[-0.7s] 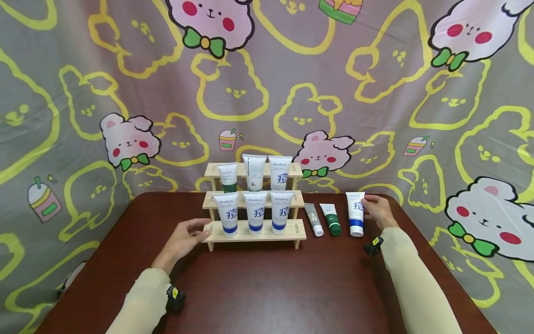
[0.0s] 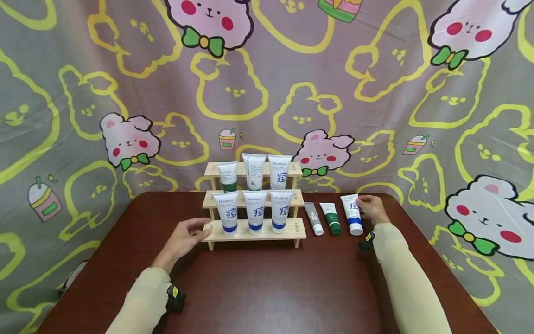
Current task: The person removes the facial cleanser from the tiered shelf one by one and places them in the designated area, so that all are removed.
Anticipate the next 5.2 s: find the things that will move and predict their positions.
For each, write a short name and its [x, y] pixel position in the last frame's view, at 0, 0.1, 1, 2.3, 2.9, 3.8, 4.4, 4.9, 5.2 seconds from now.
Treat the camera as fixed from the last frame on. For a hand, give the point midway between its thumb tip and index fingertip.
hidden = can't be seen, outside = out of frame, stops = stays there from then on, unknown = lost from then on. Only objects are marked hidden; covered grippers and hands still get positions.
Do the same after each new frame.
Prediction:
right hand: [358, 200] [358, 201] [357, 205] [353, 206] [355, 199] [319, 167] [293, 174] [285, 176] [282, 178]

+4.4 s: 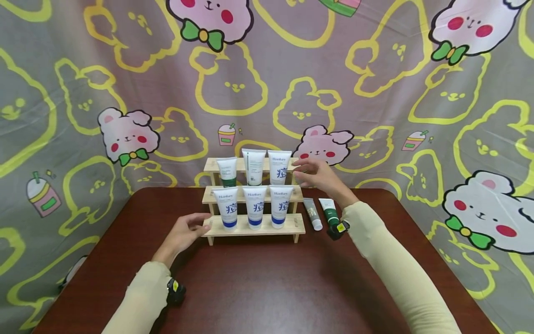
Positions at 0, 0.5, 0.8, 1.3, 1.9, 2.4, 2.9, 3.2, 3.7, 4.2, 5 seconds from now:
white cleanser tube with blue band: [279, 169] [279, 169] [279, 170] [278, 170] [281, 170] [283, 170] [292, 169] [296, 168] [304, 170] [312, 169] [330, 170]
right hand: [292, 170] [285, 172] [282, 174] [279, 175] [280, 175] [282, 175] [291, 173] [296, 172] [303, 171] [312, 171] [329, 171]

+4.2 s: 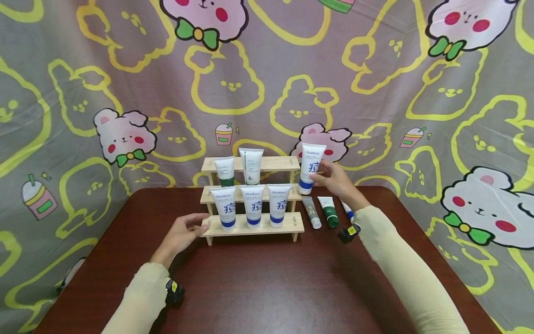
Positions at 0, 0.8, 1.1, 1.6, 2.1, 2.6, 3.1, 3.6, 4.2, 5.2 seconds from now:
white cleanser tube with blue band: [310, 168] [328, 168] [334, 169] [343, 172] [349, 173] [356, 175] [365, 179] [370, 183] [373, 191] [375, 202]
right hand: [310, 170] [327, 170] [334, 171] [343, 173] [349, 174] [357, 176] [366, 180] [373, 184] [377, 190] [380, 200]

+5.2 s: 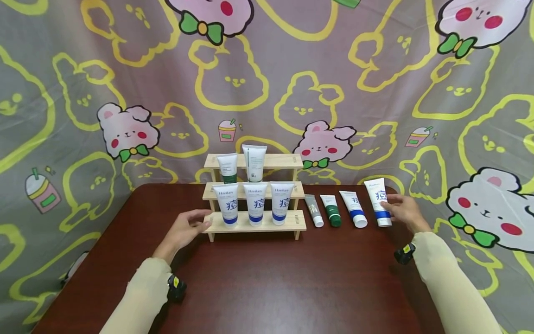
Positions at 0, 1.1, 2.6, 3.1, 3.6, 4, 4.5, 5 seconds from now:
right hand: [384, 200] [383, 207] [386, 208] [387, 198] [364, 180] [338, 173] [314, 167] [295, 159]

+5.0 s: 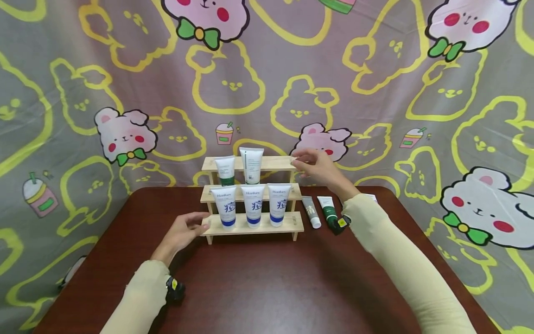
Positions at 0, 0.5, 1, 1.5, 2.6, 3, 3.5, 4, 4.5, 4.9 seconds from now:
large white tube with green cap: [252, 168] [252, 168] [252, 168] [252, 168] [262, 168] [270, 164] [280, 159] [289, 160] [296, 162] [304, 160]
right hand: [292, 160] [272, 160] [260, 162] [253, 166] [263, 165] [271, 159] [281, 153] [291, 155] [297, 156] [306, 151]

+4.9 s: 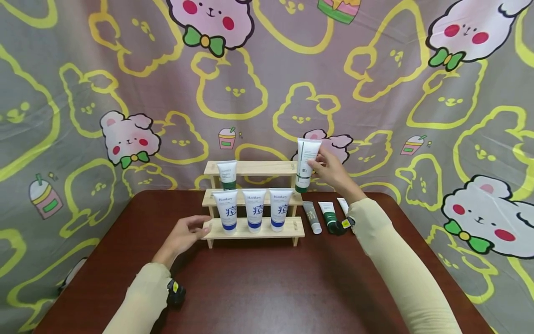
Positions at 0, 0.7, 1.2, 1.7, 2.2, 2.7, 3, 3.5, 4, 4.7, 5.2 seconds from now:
large white tube with green cap: [305, 165] [311, 168] [319, 169] [331, 172] [347, 177] [368, 183] [381, 190] [395, 200] [399, 208] [390, 224] [390, 223]
right hand: [307, 157] [314, 158] [321, 159] [333, 162] [349, 167] [371, 175] [386, 181] [400, 191] [406, 201] [400, 214] [395, 219]

